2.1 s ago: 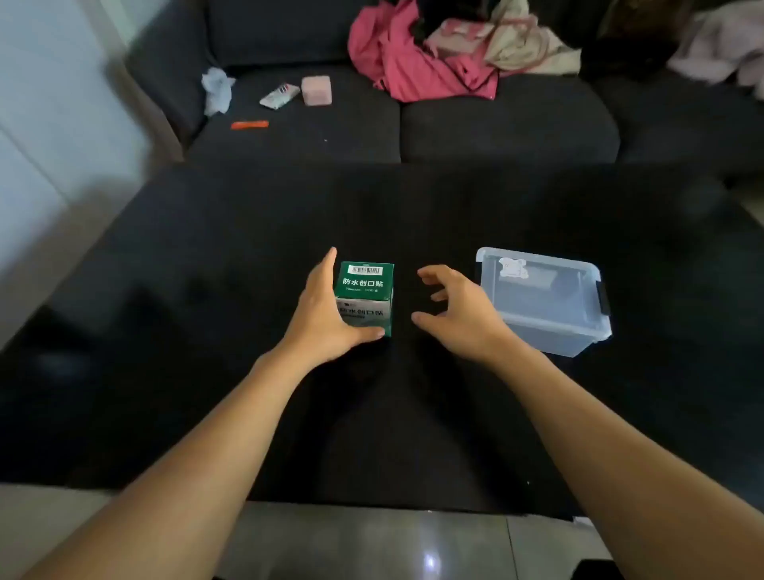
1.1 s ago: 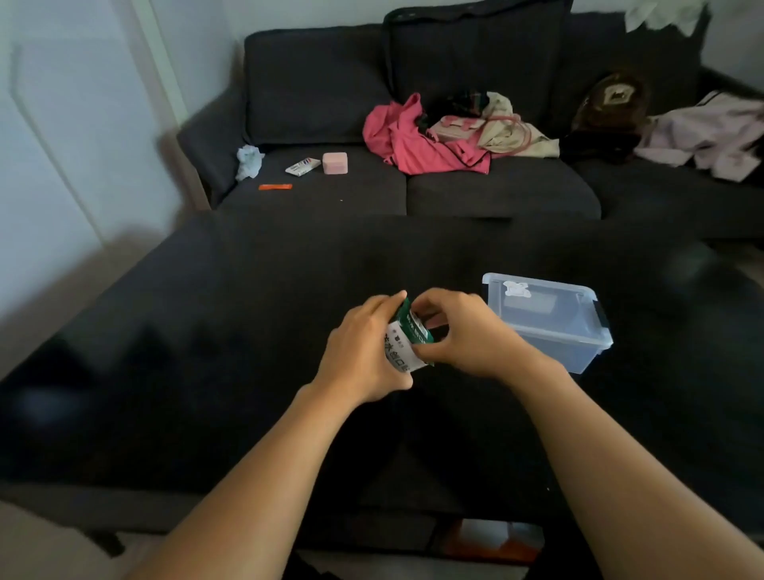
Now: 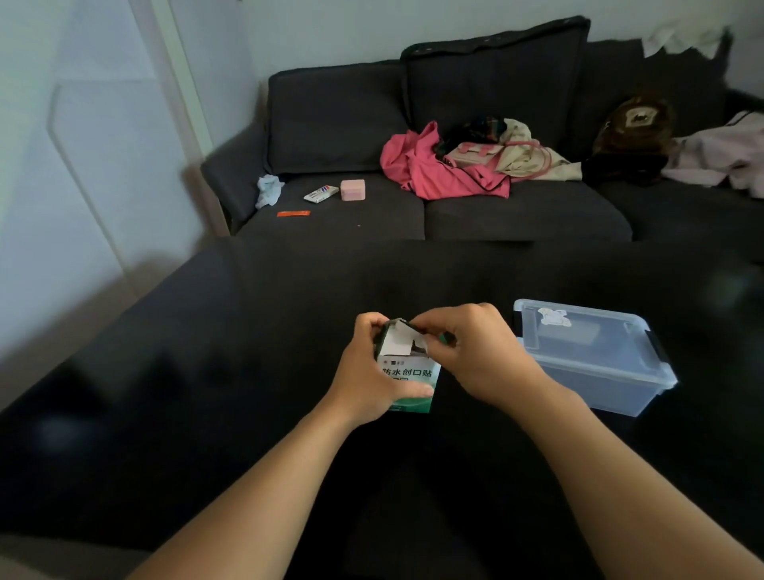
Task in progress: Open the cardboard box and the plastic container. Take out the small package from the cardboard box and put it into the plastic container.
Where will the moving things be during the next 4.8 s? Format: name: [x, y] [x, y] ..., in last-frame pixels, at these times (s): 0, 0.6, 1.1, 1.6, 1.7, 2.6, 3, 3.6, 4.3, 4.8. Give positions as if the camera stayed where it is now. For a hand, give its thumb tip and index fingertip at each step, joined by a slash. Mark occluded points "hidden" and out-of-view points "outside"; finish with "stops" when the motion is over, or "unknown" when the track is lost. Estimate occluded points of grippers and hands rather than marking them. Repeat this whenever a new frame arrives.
green and white cardboard bandage box: [408, 371] [400, 384] [401, 381] [390, 379] [394, 381] [394, 381] [394, 381] [394, 381] [383, 384] [383, 386]
clear plastic container: [591, 366] [591, 366] [591, 366] [591, 366] [591, 366] [535, 394] [527, 404] [537, 397] stops
clear plastic lid with sticker: [592, 341] [592, 341] [592, 341] [592, 341] [592, 341] [538, 368] [533, 373] [656, 406] [667, 414] [667, 414]
left hand: [431, 390]/[397, 328] [417, 412]/[401, 339] [390, 334]/[399, 339] [367, 321]/[337, 297] [376, 314]/[352, 276] [445, 351]/[453, 378] [451, 367]/[448, 358] [464, 362]/[435, 345] [364, 359]/[341, 336] [369, 353]/[373, 346]
right hand: [422, 338]/[403, 327] [422, 303]/[403, 286] [395, 334]/[439, 302] [505, 280]/[520, 271] [564, 309]/[599, 282] [602, 363]/[593, 371] [533, 429]/[530, 328] [602, 379]/[681, 369] [401, 348]/[392, 342] [388, 362]/[394, 364]

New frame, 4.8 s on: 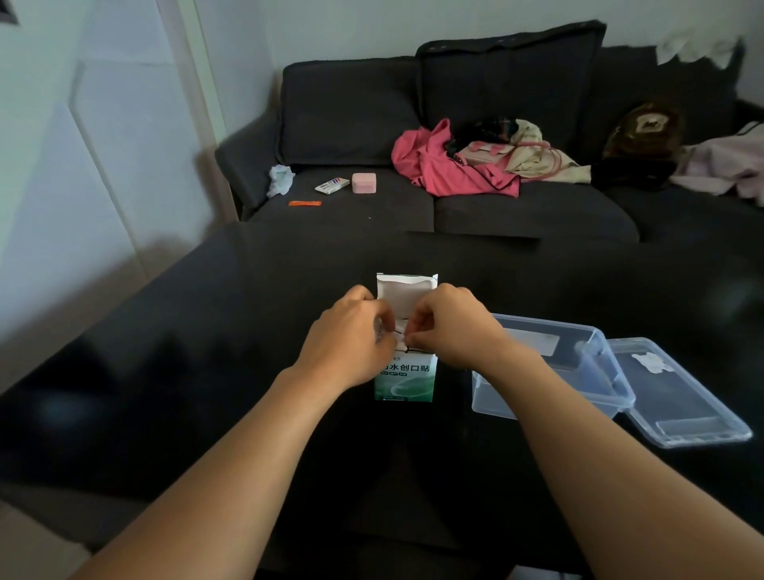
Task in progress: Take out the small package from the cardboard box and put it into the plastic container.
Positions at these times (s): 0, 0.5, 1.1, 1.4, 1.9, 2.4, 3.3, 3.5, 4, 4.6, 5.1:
green and white cardboard bandage box: [406, 359] [405, 361] [407, 362] [407, 361] [406, 362] [404, 362] [403, 348] [404, 347] [445, 344] stops
bunch of wrapped bandages: hidden hidden hidden hidden hidden [392, 336] [407, 309] [418, 296] [477, 348] [544, 323] [537, 325]
left hand: [390, 329]/[394, 323] [386, 333]/[389, 333] [383, 339]/[394, 327] [390, 329]/[391, 321] [391, 333]/[388, 314] [386, 337]/[386, 312] [385, 310]/[382, 303] [386, 308]/[382, 304] [489, 316]/[491, 322] [520, 302]/[531, 306] [568, 338]/[567, 319]
right hand: [407, 339]/[414, 341] [409, 331]/[412, 332] [409, 345]/[406, 334] [413, 334]/[405, 332] [401, 337]/[394, 331] [401, 333]/[396, 326] [418, 297]/[417, 301] [439, 276]/[439, 282] [489, 322]/[480, 325] [576, 295]/[568, 280] [529, 279]/[521, 269]

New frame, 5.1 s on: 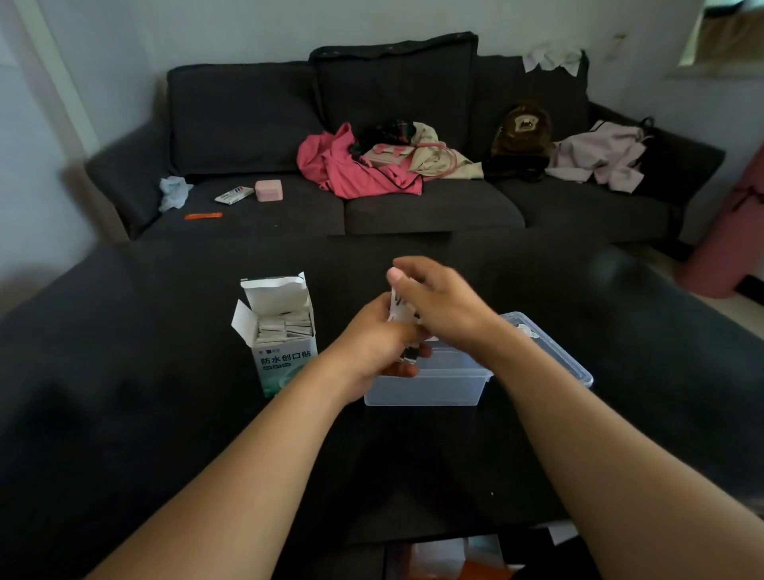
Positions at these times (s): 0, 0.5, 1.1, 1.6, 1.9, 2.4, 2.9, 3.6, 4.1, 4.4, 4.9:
green and white cardboard bandage box: [283, 347] [283, 347] [283, 347] [283, 347] [283, 347] [283, 347] [283, 347] [283, 347] [283, 347] [260, 357] [260, 354]
bunch of wrapped bandages: [405, 313] [394, 303] [378, 302] [375, 291] [382, 291] [386, 295] [413, 311] [381, 375] [381, 385] stops
left hand: [430, 322]/[431, 304] [395, 318]/[396, 325] [381, 311]/[385, 330] [386, 307]/[390, 315] [380, 305]/[386, 318] [397, 316]/[380, 290] [386, 307]/[363, 288] [371, 346]/[368, 348] [359, 314]/[347, 324] [251, 313]/[240, 313] [251, 329]/[271, 326]
right hand: [388, 272]/[389, 262] [379, 285]/[377, 294] [368, 286]/[363, 291] [364, 291]/[357, 293] [363, 273]/[361, 275] [366, 308]/[363, 312] [401, 311]/[406, 311] [379, 364]/[396, 354] [365, 324]/[380, 322] [289, 315]/[278, 315] [286, 325]/[277, 324]

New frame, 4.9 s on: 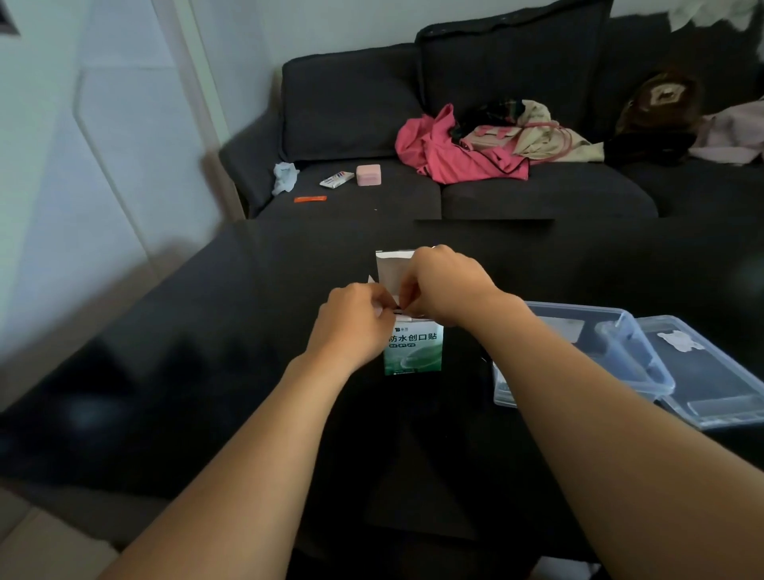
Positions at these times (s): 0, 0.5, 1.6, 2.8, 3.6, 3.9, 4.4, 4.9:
bunch of wrapped bandages: hidden hidden [400, 292] [409, 266] [502, 296] [524, 300] [520, 285] [495, 278]
left hand: [381, 306]/[398, 304] [384, 306]/[395, 306] [383, 275]/[379, 279] [369, 238]/[373, 250] [493, 269]/[513, 271] [507, 266]/[524, 276] [528, 289]/[553, 286] [473, 228]/[482, 259]
right hand: [413, 305]/[404, 303] [418, 304]/[410, 302] [422, 300]/[408, 288] [455, 236]/[449, 240] [525, 266]/[514, 252] [544, 271]/[538, 278] [547, 273]/[533, 280] [515, 285]/[503, 290]

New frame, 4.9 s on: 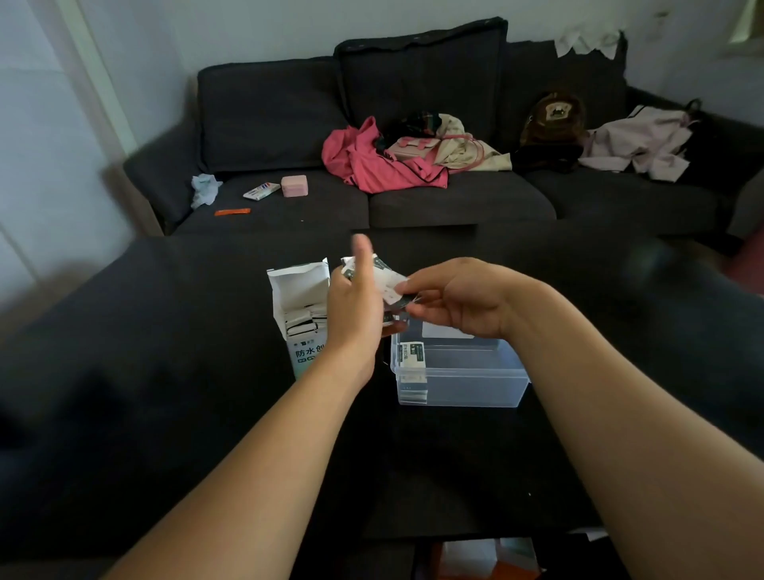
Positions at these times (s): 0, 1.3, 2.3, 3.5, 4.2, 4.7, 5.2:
bunch of wrapped bandages: [384, 286] [394, 289] [426, 337] [409, 359] [407, 362] [402, 367] [402, 367]
left hand: [358, 240]/[376, 268] [395, 295]/[408, 306] [401, 301]/[394, 314] [397, 325]/[392, 327] [356, 307]/[365, 313] [276, 290]/[262, 294] [289, 330]/[286, 326]
right hand: [399, 291]/[392, 297] [369, 272]/[376, 293] [424, 335]/[421, 336] [400, 335]/[408, 341] [408, 332]/[413, 340] [310, 307]/[301, 305] [316, 329]/[311, 323]

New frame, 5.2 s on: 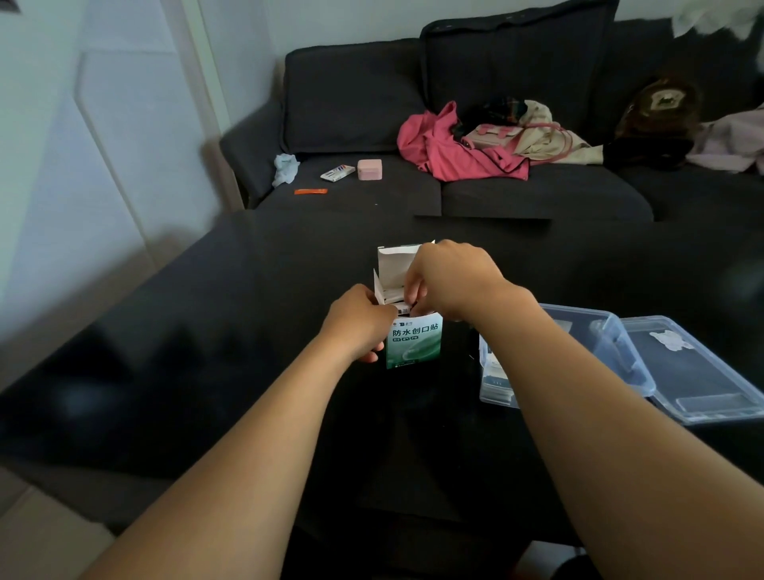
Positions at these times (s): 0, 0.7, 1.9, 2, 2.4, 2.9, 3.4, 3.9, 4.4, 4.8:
bunch of wrapped bandages: hidden hidden [416, 271] [418, 261] [468, 273] [514, 271] [529, 275] [524, 273] [544, 360] [534, 366]
left hand: [388, 308]/[383, 304] [400, 299]/[384, 304] [407, 256]/[401, 254] [404, 244]/[403, 249] [455, 259]/[479, 254] [530, 300]/[534, 284] [524, 308]/[539, 317] [537, 299]/[517, 283] [542, 333]/[518, 320] [525, 345]/[513, 324]
right hand: [415, 310]/[411, 303] [424, 295]/[406, 296] [440, 241]/[436, 241] [447, 231]/[440, 227] [505, 230]/[494, 229] [480, 252]/[483, 236] [509, 258]/[511, 270] [512, 284]/[504, 287] [530, 365]/[542, 365] [527, 366]/[545, 366]

